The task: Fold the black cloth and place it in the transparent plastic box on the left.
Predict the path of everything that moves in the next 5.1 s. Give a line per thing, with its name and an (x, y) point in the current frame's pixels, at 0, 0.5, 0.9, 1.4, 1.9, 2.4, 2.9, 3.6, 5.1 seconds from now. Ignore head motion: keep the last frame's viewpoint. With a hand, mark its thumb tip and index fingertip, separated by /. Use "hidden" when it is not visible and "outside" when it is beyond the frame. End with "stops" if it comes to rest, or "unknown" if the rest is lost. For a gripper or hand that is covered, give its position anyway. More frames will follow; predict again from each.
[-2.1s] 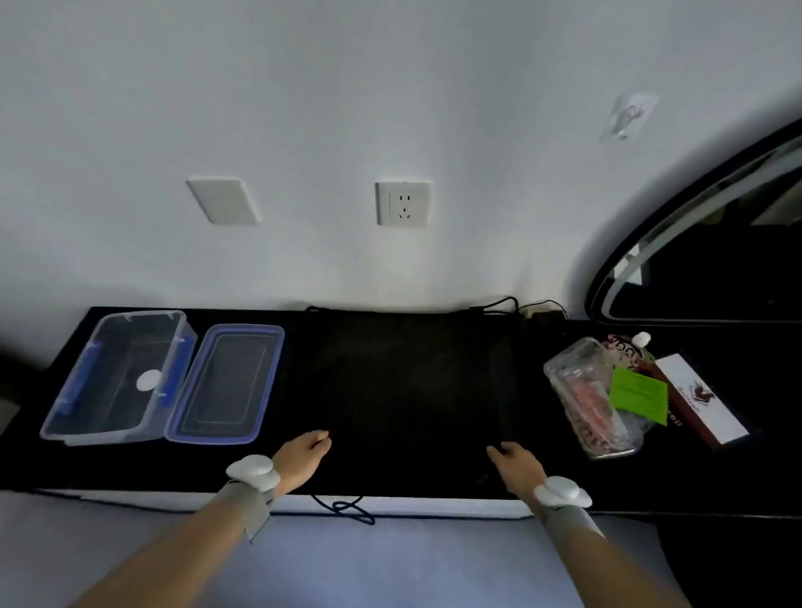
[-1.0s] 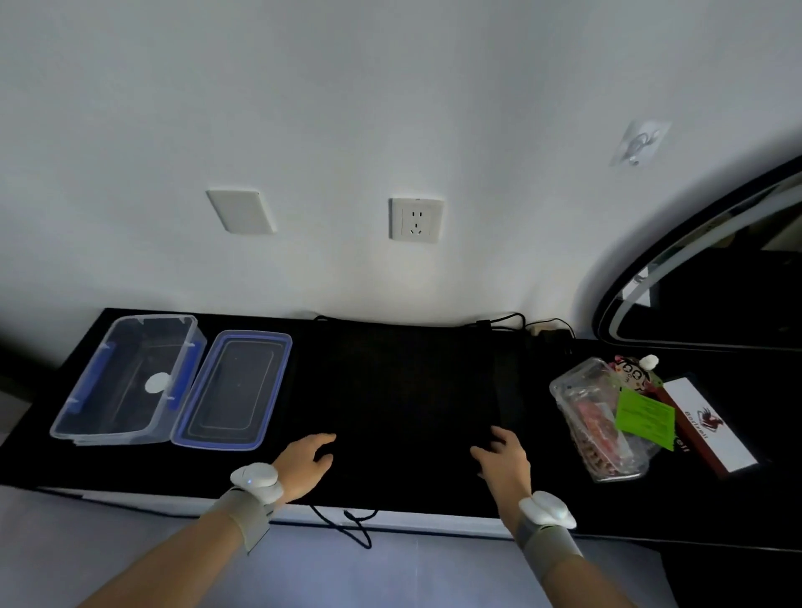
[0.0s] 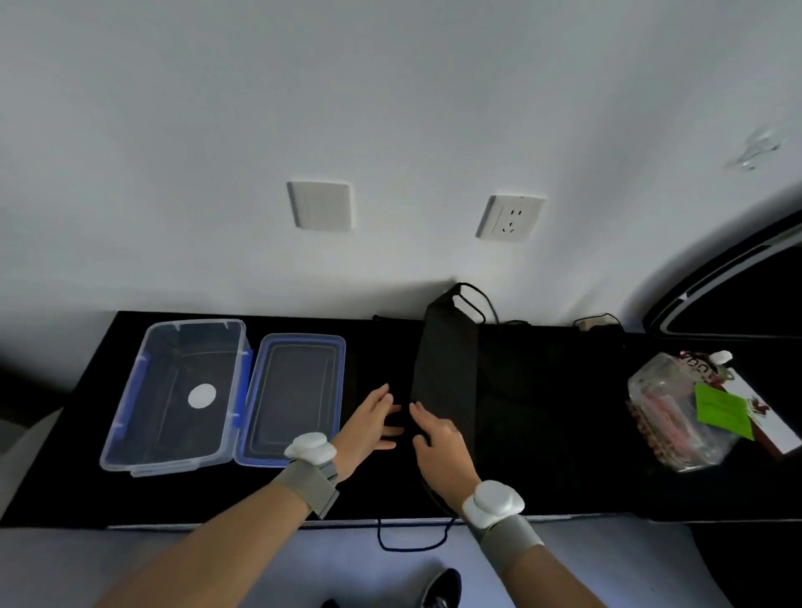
black drawstring cloth bag: (432, 401) (424, 406) (417, 408) (414, 410) (414, 409) (423, 415) (434, 390) (445, 367) (470, 367)
left hand: (392, 397)/(391, 384) (378, 419)/(377, 378) (355, 425)/(367, 384) (374, 451)/(356, 421) (379, 461)/(355, 425) (418, 442)/(387, 363) (362, 375)/(377, 343) (343, 319)/(365, 294) (340, 297)/(401, 352)
right hand: (420, 434)/(413, 398) (383, 453)/(371, 423) (360, 461)/(358, 426) (452, 466)/(473, 454) (456, 450)/(469, 406) (460, 402)/(430, 369) (465, 334)/(471, 338) (513, 296)/(537, 312) (568, 299)/(519, 315)

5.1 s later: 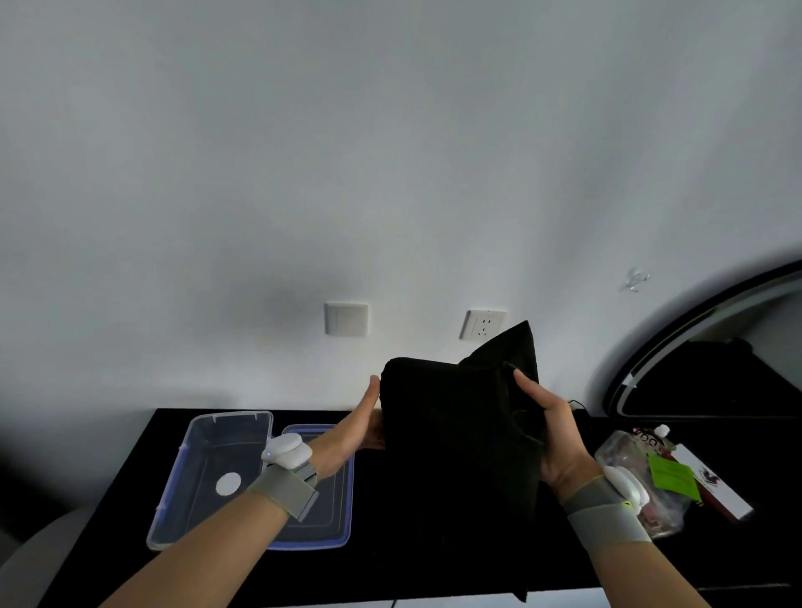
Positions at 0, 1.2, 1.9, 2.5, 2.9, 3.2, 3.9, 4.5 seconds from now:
black drawstring cloth bag: (461, 426) (432, 449) (435, 408) (463, 400) (446, 403) (452, 414) (442, 396) (434, 406)
left hand: (376, 379)/(414, 419) (392, 380)/(407, 402) (392, 346)/(394, 344) (409, 355)/(413, 330) (392, 343)/(398, 348) (389, 358)/(413, 382) (399, 374)/(400, 356) (416, 396)/(408, 372)
right hand: (511, 373)/(485, 382) (484, 412)/(465, 413) (489, 398)/(489, 393) (522, 339)/(508, 350) (490, 406)/(473, 416) (504, 395)/(483, 404) (521, 419)/(465, 423) (427, 448)/(442, 451)

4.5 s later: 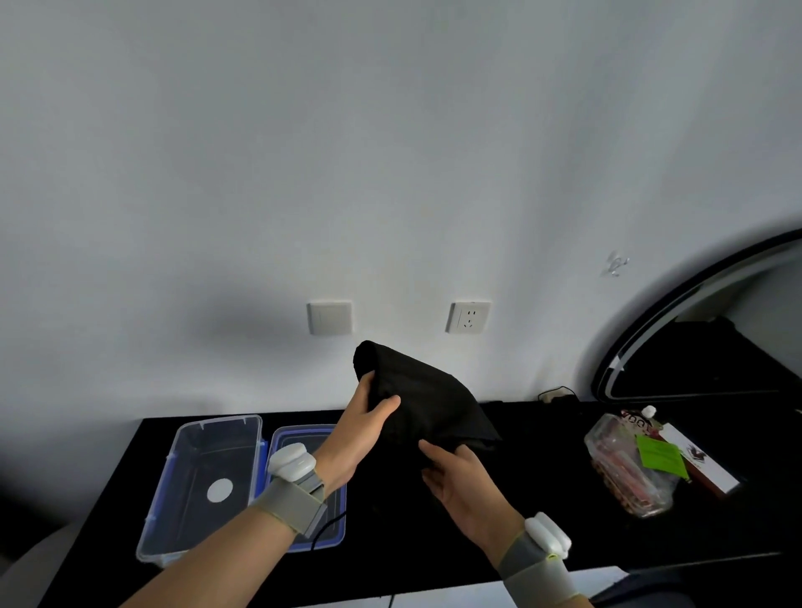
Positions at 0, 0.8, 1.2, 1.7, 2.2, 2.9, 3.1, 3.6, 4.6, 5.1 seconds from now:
black drawstring cloth bag: (420, 401) (421, 401) (424, 393) (423, 396) (423, 402) (422, 394) (423, 398) (451, 397) (507, 403) (503, 396)
left hand: (400, 392)/(392, 368) (404, 408)/(395, 385) (401, 410)/(387, 375) (402, 409)/(387, 377) (405, 428)/(392, 389) (390, 408)/(381, 362) (385, 410)/(373, 359) (434, 445)/(389, 373) (478, 391)/(464, 324) (477, 377)/(467, 362)
right hand: (414, 444)/(429, 445) (413, 436)/(408, 440) (413, 442)/(421, 452) (396, 446)/(412, 423) (400, 444)/(410, 448) (467, 406)/(445, 416) (465, 425)/(452, 428) (485, 374)/(489, 369) (516, 375)/(496, 372) (518, 355)/(515, 357)

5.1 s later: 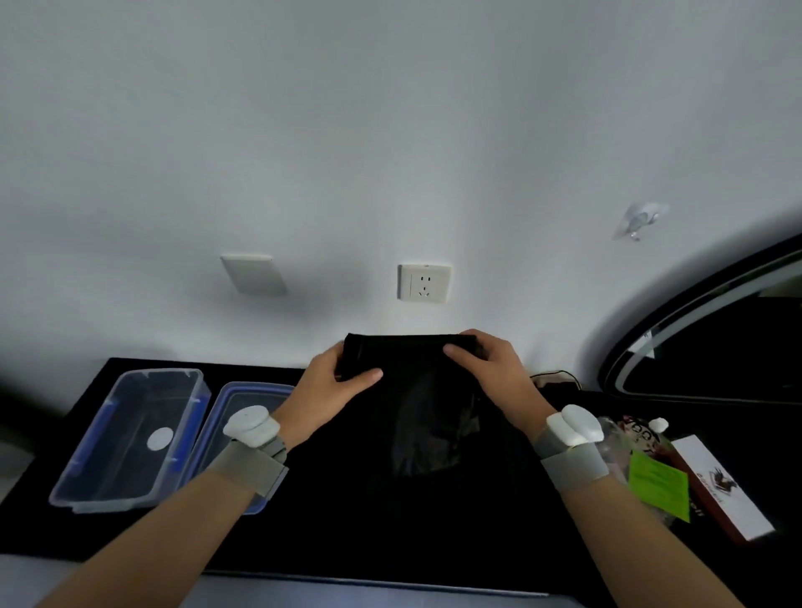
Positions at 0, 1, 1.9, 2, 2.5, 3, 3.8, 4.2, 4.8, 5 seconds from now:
black drawstring cloth bag: (414, 401) (409, 374) (293, 263) (245, 254) (146, 242) (130, 368) (193, 362) (190, 360) (150, 369) (122, 358)
left hand: (381, 373)/(378, 350) (379, 381)/(375, 360) (290, 424)/(280, 351) (289, 413)/(278, 333) (208, 374)/(212, 384) (111, 342)/(97, 346) (94, 328)/(125, 284) (156, 340)/(164, 307) (140, 361)/(146, 332) (106, 334)/(121, 324)
right hand: (445, 348)/(444, 350) (436, 391)/(435, 370) (318, 296)/(322, 268) (272, 287)/(277, 258) (138, 273)/(145, 251) (144, 371)/(139, 350) (235, 376)/(252, 350) (214, 361)/(213, 350) (136, 379)/(156, 352) (142, 366)/(148, 348)

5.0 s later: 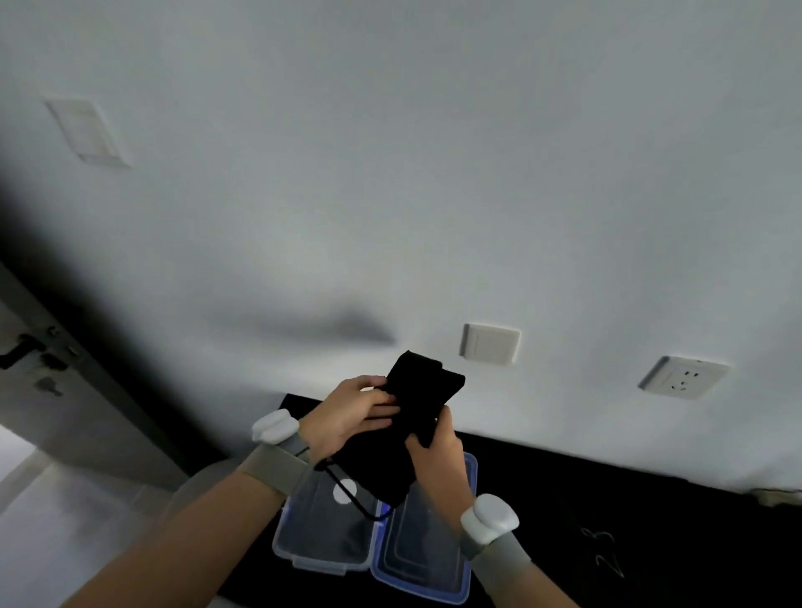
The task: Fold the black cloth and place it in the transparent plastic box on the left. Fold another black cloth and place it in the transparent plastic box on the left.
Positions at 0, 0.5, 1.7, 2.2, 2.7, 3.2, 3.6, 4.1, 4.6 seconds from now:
black drawstring cloth bag: (399, 424) (351, 407) (335, 480) (336, 481) (338, 487) (334, 483) (336, 490) stops
left hand: (388, 398)/(393, 386) (282, 404)/(314, 434) (313, 503)/(302, 429) (311, 524)/(309, 447) (302, 508)/(314, 474) (311, 476)/(319, 451) (318, 520)/(333, 470) (319, 537)/(334, 478) (337, 486)/(342, 474)
right hand: (416, 435)/(422, 417) (365, 437)/(366, 420) (363, 484)/(352, 469) (371, 493)/(357, 471) (348, 548)/(359, 506) (354, 492)/(355, 490) (323, 527)/(343, 479) (335, 518)/(348, 476) (364, 484)/(373, 451)

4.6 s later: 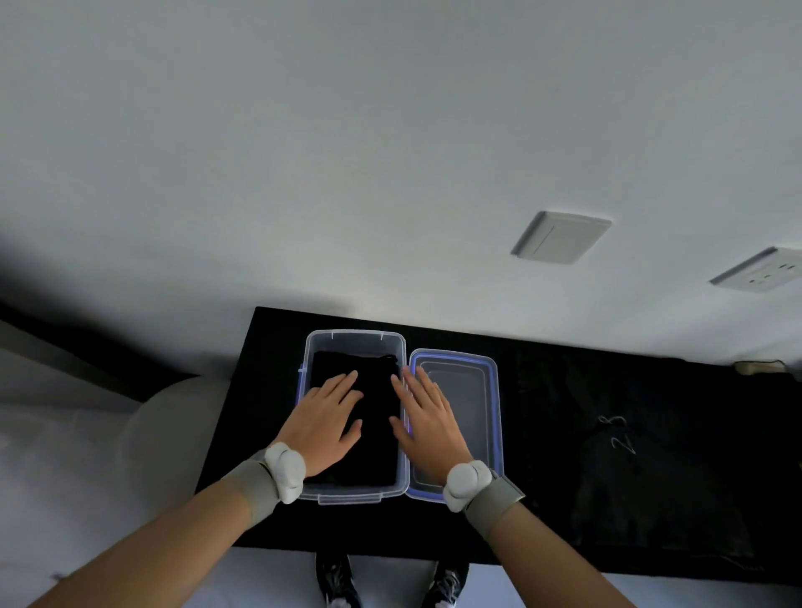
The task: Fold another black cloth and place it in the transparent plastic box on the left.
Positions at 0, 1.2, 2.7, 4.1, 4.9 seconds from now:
black drawstring cloth bag marked 28: (623, 451) (623, 451) (644, 445) (677, 429) (693, 352)
left hand: (361, 422)/(358, 403) (562, 555)/(574, 508) (668, 427)/(668, 418) (662, 403)/(683, 348) outside
right hand: (392, 415)/(394, 374) (594, 528)/(603, 472) (726, 456)/(725, 439) outside outside

